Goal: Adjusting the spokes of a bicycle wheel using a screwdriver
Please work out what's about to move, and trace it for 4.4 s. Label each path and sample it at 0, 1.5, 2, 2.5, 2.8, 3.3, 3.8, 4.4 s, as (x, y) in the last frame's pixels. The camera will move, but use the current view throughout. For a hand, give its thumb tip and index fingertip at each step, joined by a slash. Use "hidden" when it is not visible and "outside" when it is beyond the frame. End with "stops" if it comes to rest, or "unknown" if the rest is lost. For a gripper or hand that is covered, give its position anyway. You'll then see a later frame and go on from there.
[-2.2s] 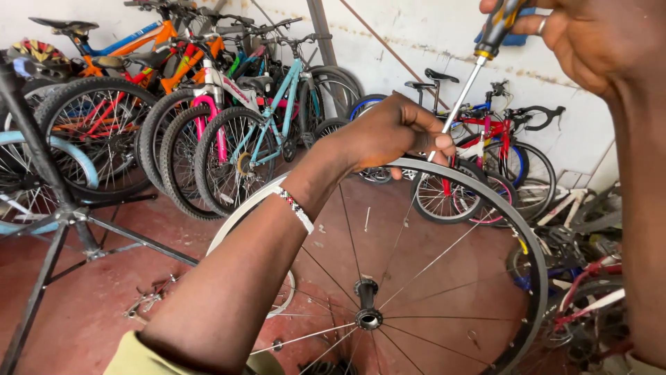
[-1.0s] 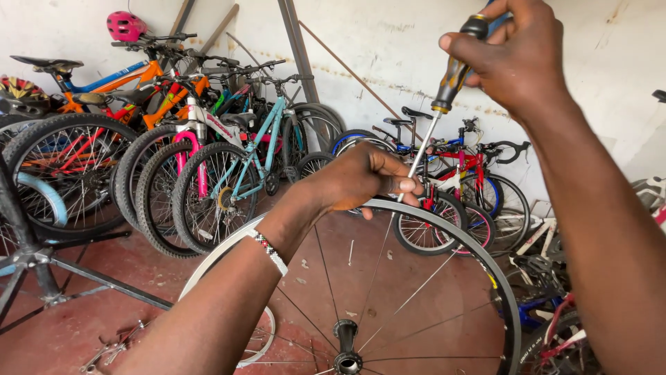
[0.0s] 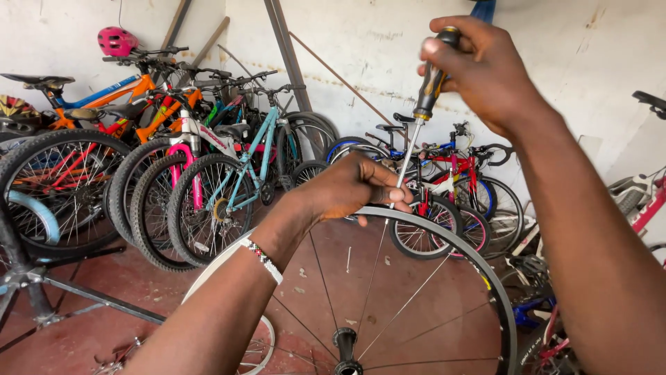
black and yellow screwdriver: (421, 118) (404, 114) (418, 119) (413, 114) (414, 117) (413, 115) (410, 145) (407, 113)
left hand: (404, 195)/(411, 200) (403, 196)/(407, 199) (402, 198)/(411, 201) (404, 201)/(412, 199) (410, 179)/(405, 199) (406, 191)/(403, 199) stops
right hand: (430, 40)/(428, 27) (420, 62)/(416, 18) (410, 61)/(447, 39) (419, 37)/(420, 27) (415, 46)/(415, 61) (410, 32)/(422, 33) (429, 33)/(431, 30) (415, 21)/(414, 41)

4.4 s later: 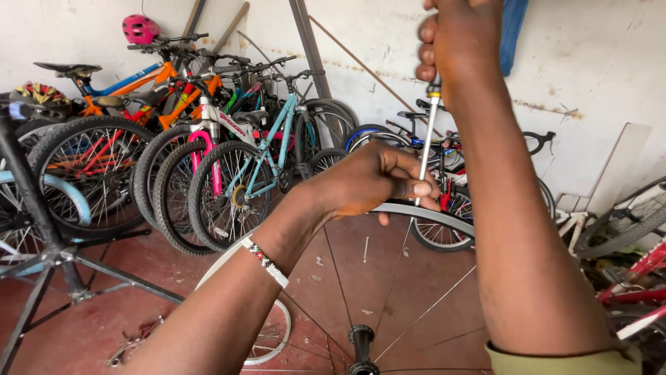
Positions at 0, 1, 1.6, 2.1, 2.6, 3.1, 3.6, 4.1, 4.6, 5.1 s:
black and yellow screwdriver: (434, 99) (438, 102) (428, 126) (431, 117) (434, 103) (435, 128) (440, 100) (430, 115) (433, 141) (480, 183)
large tireless bicycle wheel with black hub: (362, 354) (366, 360) (363, 357) (360, 358) (353, 361) (353, 361) (352, 360) (354, 360) (355, 367) (360, 374)
left hand: (430, 190)/(435, 198) (430, 194)/(438, 199) (428, 199)/(438, 200) (426, 200)/(437, 201) (425, 198)/(436, 201) (423, 200)/(434, 202) (419, 201)/(434, 199) (424, 196)/(431, 200) (426, 202)/(437, 201) (417, 202)/(432, 190)
right hand: outside/(445, 13) outside/(440, 10) outside/(434, 4) outside/(447, 9) (451, 4)/(437, 0) (455, 5)/outside outside/(437, 14) outside/(440, 6) (437, 5)/(447, 28) (412, 116)/(434, 114)

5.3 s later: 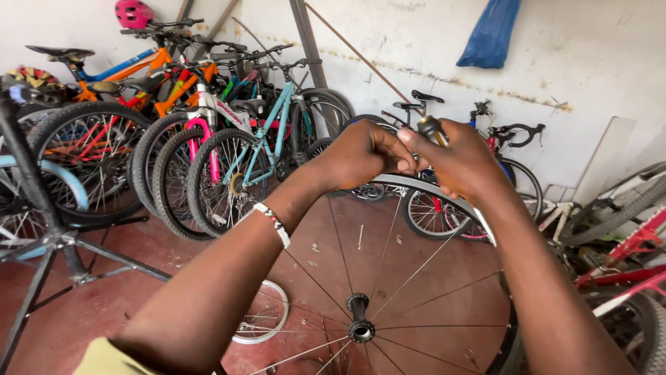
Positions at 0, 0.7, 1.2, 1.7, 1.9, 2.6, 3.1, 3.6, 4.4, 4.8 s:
black and yellow screwdriver: (442, 146) (511, 175) (477, 86) (468, 89) (456, 100) (464, 93) (449, 85) (439, 82) (444, 84) (447, 86)
left hand: (408, 170)/(416, 166) (381, 175)/(402, 172) (387, 178)/(405, 180) (387, 180)/(406, 181) (388, 180)/(406, 181) (424, 170)/(422, 175) (421, 170)/(415, 174) (422, 163)/(425, 175) (419, 166)/(427, 174) (417, 168)/(425, 177)
right hand: (411, 137)/(422, 141) (481, 85)/(489, 108) outside/(514, 20) outside/(507, 19) outside/(491, 23) (497, 26)/(488, 33) (475, 15)/outside (448, 8)/outside (448, 10)/outside (444, 14)/(466, 4)

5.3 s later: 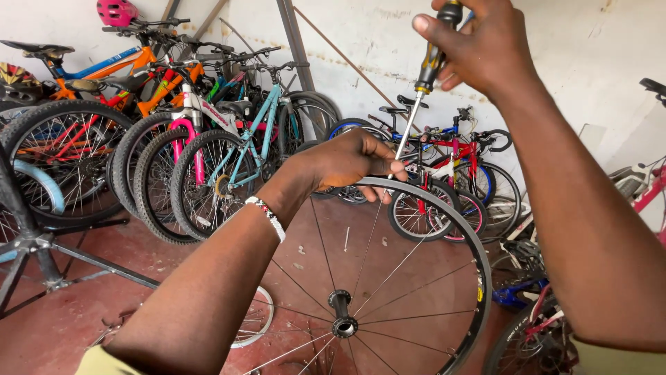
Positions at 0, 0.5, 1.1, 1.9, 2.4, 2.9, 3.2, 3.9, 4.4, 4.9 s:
black and yellow screwdriver: (421, 92) (423, 92) (414, 86) (421, 91) (428, 95) (423, 90) (423, 89) (466, 107) (415, 163) (479, 184)
left hand: (403, 168)/(404, 180) (402, 167)/(404, 181) (399, 172)/(403, 183) (404, 175)/(404, 185) (399, 172)/(403, 182) (403, 177)/(392, 185) (404, 174)/(405, 185) (400, 119)/(410, 150) (335, 191)/(340, 173) (374, 191)/(394, 174)
right hand: (420, 24)/(433, 14) (427, 30)/(443, 13) (417, 33)/(417, 34) (409, 38)/(437, 29) (422, 48)/(449, 21) (437, 15)/(441, 7) (421, 28)/(437, 14) (439, 8)/(438, 21) (382, 162)/(404, 166) (464, 105)/(449, 139)

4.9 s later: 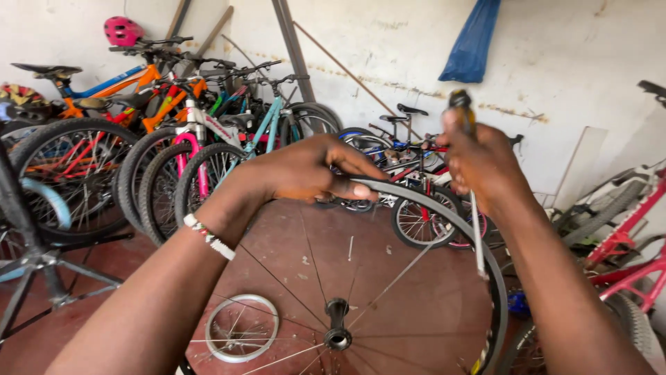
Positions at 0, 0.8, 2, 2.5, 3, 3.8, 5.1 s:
black and yellow screwdriver: (471, 187) (445, 122) (438, 101) (440, 110) (433, 105) (439, 108) (430, 101)
large tireless bicycle wheel with black hub: (337, 326) (347, 330) (347, 342) (345, 337) (345, 336) (343, 339) (345, 329)
left hand: (368, 197)/(387, 179) (386, 196)/(406, 192) (413, 187)/(382, 189) (408, 190)/(410, 185) (405, 190)/(411, 189) (406, 187)/(415, 190) (402, 192)/(411, 193)
right hand: (453, 112)/(441, 145) (495, 45)/(455, 67) (432, 54)/outside (450, 66)/(476, 24) (447, 48)/(441, 45) (439, 39)/(463, 43) (428, 32)/(444, 27)

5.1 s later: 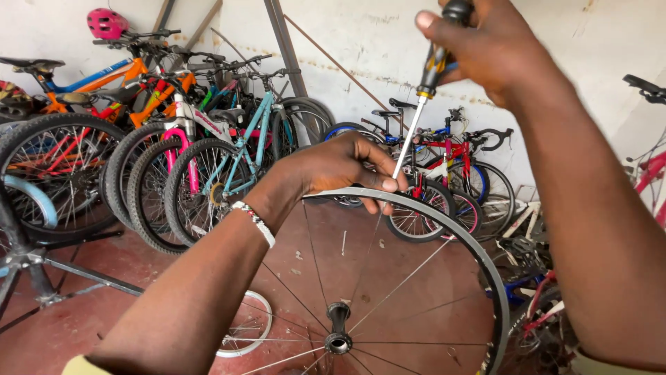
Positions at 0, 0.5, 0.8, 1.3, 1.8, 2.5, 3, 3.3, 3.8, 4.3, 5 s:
black and yellow screwdriver: (424, 97) (420, 97) (426, 99) (422, 98) (424, 100) (426, 101) (418, 98) (420, 100) (424, 100) (424, 103) (441, 105)
left hand: (396, 189)/(405, 190) (398, 188)/(405, 192) (397, 189)/(407, 192) (396, 189)/(403, 194) (395, 191)/(404, 193) (389, 192)/(404, 193) (402, 188)/(393, 193) (401, 187)/(400, 193) (399, 186)/(404, 191) (396, 188)/(402, 194) (338, 186)/(317, 198)
right hand: (421, 25)/(437, 20) (412, 40)/(438, 25) (414, 39)/(450, 16) (428, 20)/(433, 16) (418, 38)/(440, 30) (416, 42)/(450, 35) (446, 22)/(435, 14) (425, 32)/(429, 15) (423, 34)/(438, 30) (417, 33)/(436, 36) (448, 38)/(468, 18)

